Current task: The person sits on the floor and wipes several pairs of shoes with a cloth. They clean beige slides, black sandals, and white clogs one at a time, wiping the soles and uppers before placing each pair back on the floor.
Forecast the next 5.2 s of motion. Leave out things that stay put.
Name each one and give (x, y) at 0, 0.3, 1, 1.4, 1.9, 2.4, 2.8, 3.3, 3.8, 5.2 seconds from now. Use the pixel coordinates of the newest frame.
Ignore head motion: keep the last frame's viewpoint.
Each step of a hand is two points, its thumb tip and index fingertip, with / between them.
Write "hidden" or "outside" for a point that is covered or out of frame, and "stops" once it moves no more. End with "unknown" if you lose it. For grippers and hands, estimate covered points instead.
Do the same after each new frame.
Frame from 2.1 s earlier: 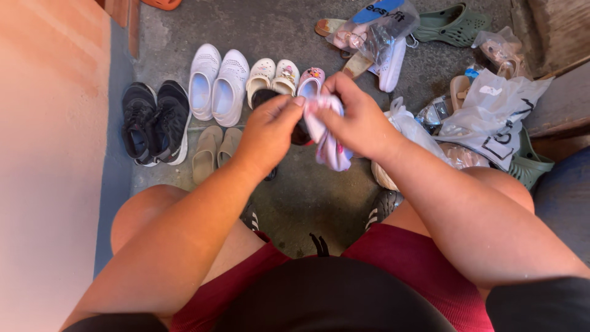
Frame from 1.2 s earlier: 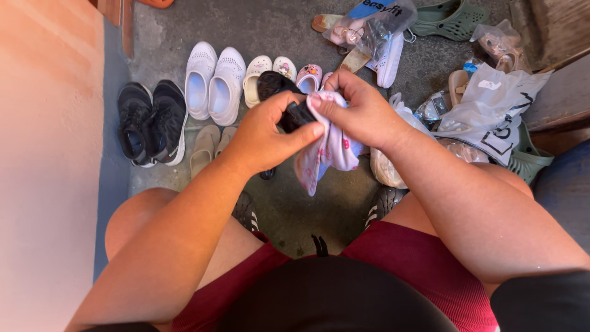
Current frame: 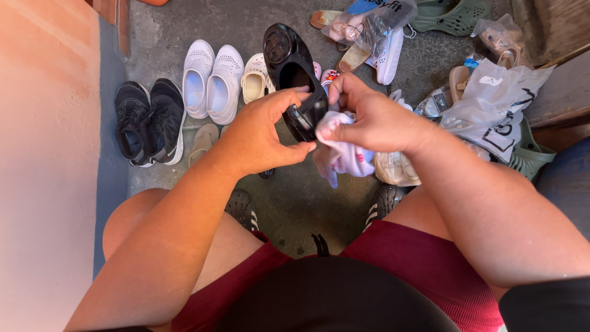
pale floral cloth: (341, 150) (327, 141) (341, 152) (336, 144) (330, 125) (329, 112) (318, 111) (323, 125) (334, 119) (348, 98)
glossy black flat shoe: (295, 81) (291, 73) (311, 82) (312, 69) (303, 84) (309, 76) (317, 83) (314, 89) (313, 83) (323, 80)
left hand: (312, 150)/(309, 96) (310, 148)/(311, 99) (317, 167)/(307, 128) (320, 153)/(312, 104) (316, 146)/(310, 106) (301, 139)/(294, 116) (291, 130)/(296, 107) (287, 121)/(293, 117) (295, 126)/(288, 124) (308, 149)/(290, 145)
right hand: (321, 135)/(330, 107) (315, 97)/(330, 91) (339, 109)/(314, 112) (335, 114)/(315, 78) (320, 98)/(332, 44) (318, 104)/(364, 27) (316, 116)/(376, 23) (313, 114)/(370, 28) (332, 86)/(376, 30) (356, 49)/(378, 30)

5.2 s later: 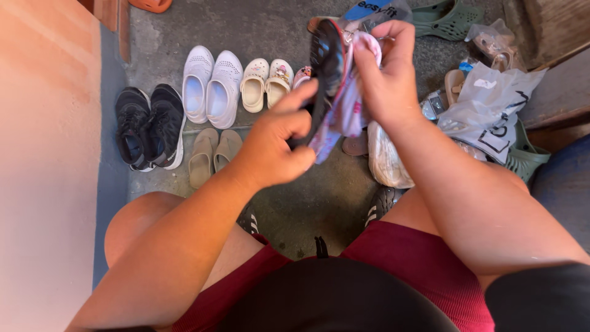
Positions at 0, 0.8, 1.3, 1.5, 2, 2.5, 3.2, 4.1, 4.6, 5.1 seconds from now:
pale floral cloth: (348, 97) (338, 107) (322, 170) (322, 166) (314, 167) (319, 174) (326, 176) (303, 91) (306, 107) (347, 128)
glossy black flat shoe: (323, 78) (300, 88) (263, 128) (263, 129) (264, 139) (277, 135) (290, 123) (263, 28) (275, 18) (275, 18)
glossy black flat shoe: (270, 167) (270, 167) (251, 142) (247, 137) (241, 129) (262, 132) (272, 115) (249, 22) (261, 22) (261, 22)
left hand: (309, 148)/(291, 143) (287, 141)/(282, 131) (264, 153)/(263, 145) (265, 152)/(260, 145) (265, 164)/(257, 149) (276, 166)/(277, 161) (299, 150)/(292, 144) (266, 53)/(269, 53) (282, 66)/(268, 39) (336, 138)/(346, 124)
right hand: (355, 48)/(378, 29) (339, 64)/(353, 42) (306, 144)/(309, 150) (308, 154)/(307, 154) (303, 159)/(305, 160) (303, 167)/(307, 166) (302, 163)/(307, 161) (283, 69)/(281, 80) (296, 73)/(287, 89) (364, 89)/(353, 95)

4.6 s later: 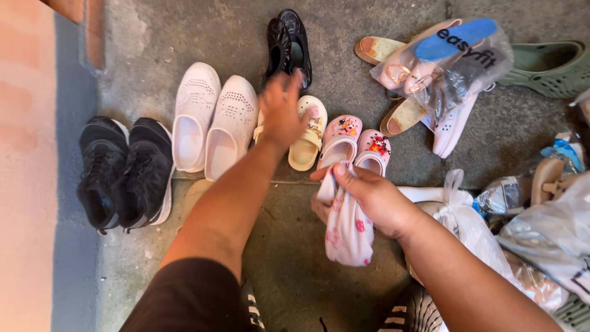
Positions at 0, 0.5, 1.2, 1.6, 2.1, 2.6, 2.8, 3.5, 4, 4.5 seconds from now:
pale floral cloth: (347, 221) (406, 278) (405, 215) (421, 214) (409, 231) (365, 248) (354, 245) outside outside outside
white perforated shoe with pink stripes: (453, 124) (453, 124) (453, 124) (459, 108) (490, 128) (395, 216) (376, 236) (403, 251) (367, 195) (372, 205)
left hand: (312, 110)/(298, 73) (386, 284)/(399, 248) (410, 200)/(401, 184) (420, 208)/(424, 188) (409, 225)/(408, 195) (378, 221)/(380, 198) (367, 218)/(367, 202) (419, 230)/(403, 218) (359, 204)/(349, 211) (361, 213)/(352, 206)
right hand: (339, 168)/(320, 180) (452, 256)/(426, 238) (391, 153)/(393, 149) (402, 138)/(419, 123) (471, 147)/(476, 129) (414, 193)/(424, 172) (393, 204)/(398, 184) outside/(559, 321) (471, 310)/(477, 285) (467, 311)/(474, 299)

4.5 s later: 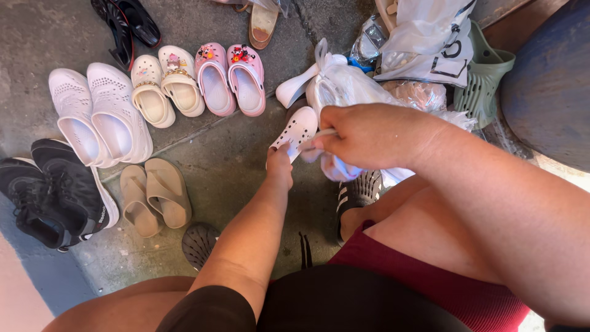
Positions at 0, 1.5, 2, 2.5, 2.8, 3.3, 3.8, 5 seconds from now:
pale floral cloth: (336, 164) (339, 168) (338, 169) (339, 171) (338, 172) (349, 156) (149, 40) (154, 182)
white perforated shoe with pink stripes: (296, 133) (296, 132) (299, 137) (299, 136) (302, 140) (296, 147) (165, 93) (51, 181)
left hand: (288, 144)/(282, 144) (276, 139)/(282, 139) (277, 138)/(283, 144) (284, 140)/(284, 142) (283, 136)/(284, 138) (271, 143)/(278, 148) (202, 141)/(198, 124) (88, 209)/(148, 176)
right hand: (313, 145)/(330, 137) (307, 151)/(329, 143) (309, 156)/(334, 148) (307, 159)/(330, 147) (309, 160)/(331, 147) (331, 137)/(338, 131) (222, 179)/(165, 160) (170, 163)/(110, 124)

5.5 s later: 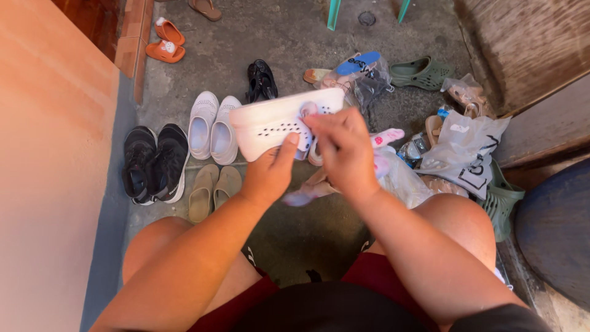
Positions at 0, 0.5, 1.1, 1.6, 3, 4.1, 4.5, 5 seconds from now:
pale floral cloth: (315, 157) (319, 162) (317, 134) (323, 173) (317, 155) (326, 144) (332, 177) (329, 179)
white perforated shoe with pink stripes: (284, 122) (282, 123) (305, 153) (295, 148) (302, 155) (302, 164) (298, 160) (282, 134)
left hand: (296, 137)/(304, 129) (290, 136)/(298, 137) (295, 129)/(295, 112) (283, 129)/(288, 112) (291, 127)/(297, 122) (289, 132)/(297, 128) (286, 129)/(296, 126) (267, 116)/(276, 104)
right hand: (320, 133)/(312, 124) (329, 117)/(327, 106) (314, 137)/(314, 126) (318, 142)/(320, 135) (311, 157)/(312, 147) (318, 127)/(320, 119) (318, 120)/(317, 112) (324, 153)/(320, 143)

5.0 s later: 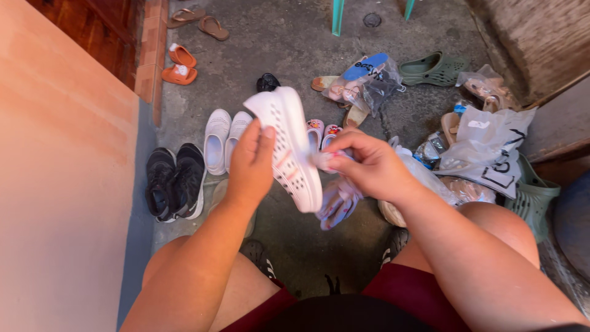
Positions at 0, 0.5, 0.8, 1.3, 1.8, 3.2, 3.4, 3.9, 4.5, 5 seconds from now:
pale floral cloth: (337, 189) (341, 165) (340, 196) (312, 152) (336, 194) (332, 211) (340, 206) (329, 175) (384, 124) (346, 142)
white perforated shoe with pink stripes: (289, 148) (309, 170) (298, 160) (310, 165) (312, 165) (303, 187) (302, 183) (306, 184) (298, 167) (301, 163)
left hand: (273, 132)/(282, 119) (287, 140)/(299, 131) (285, 138)/(296, 131) (289, 133)/(298, 131) (297, 137)/(306, 139) (303, 164)/(304, 140) (306, 164)/(306, 137) (310, 167)/(310, 140) (286, 145)/(281, 122) (292, 148)/(277, 121)
right hand: (331, 163)/(326, 154) (334, 129)/(337, 122) (330, 156)/(328, 150) (314, 151)/(310, 145) (323, 142)/(327, 134) (312, 156)/(312, 146) (312, 153)/(316, 144) (321, 137)/(328, 130) (331, 167)/(337, 152) (338, 144)/(338, 135)

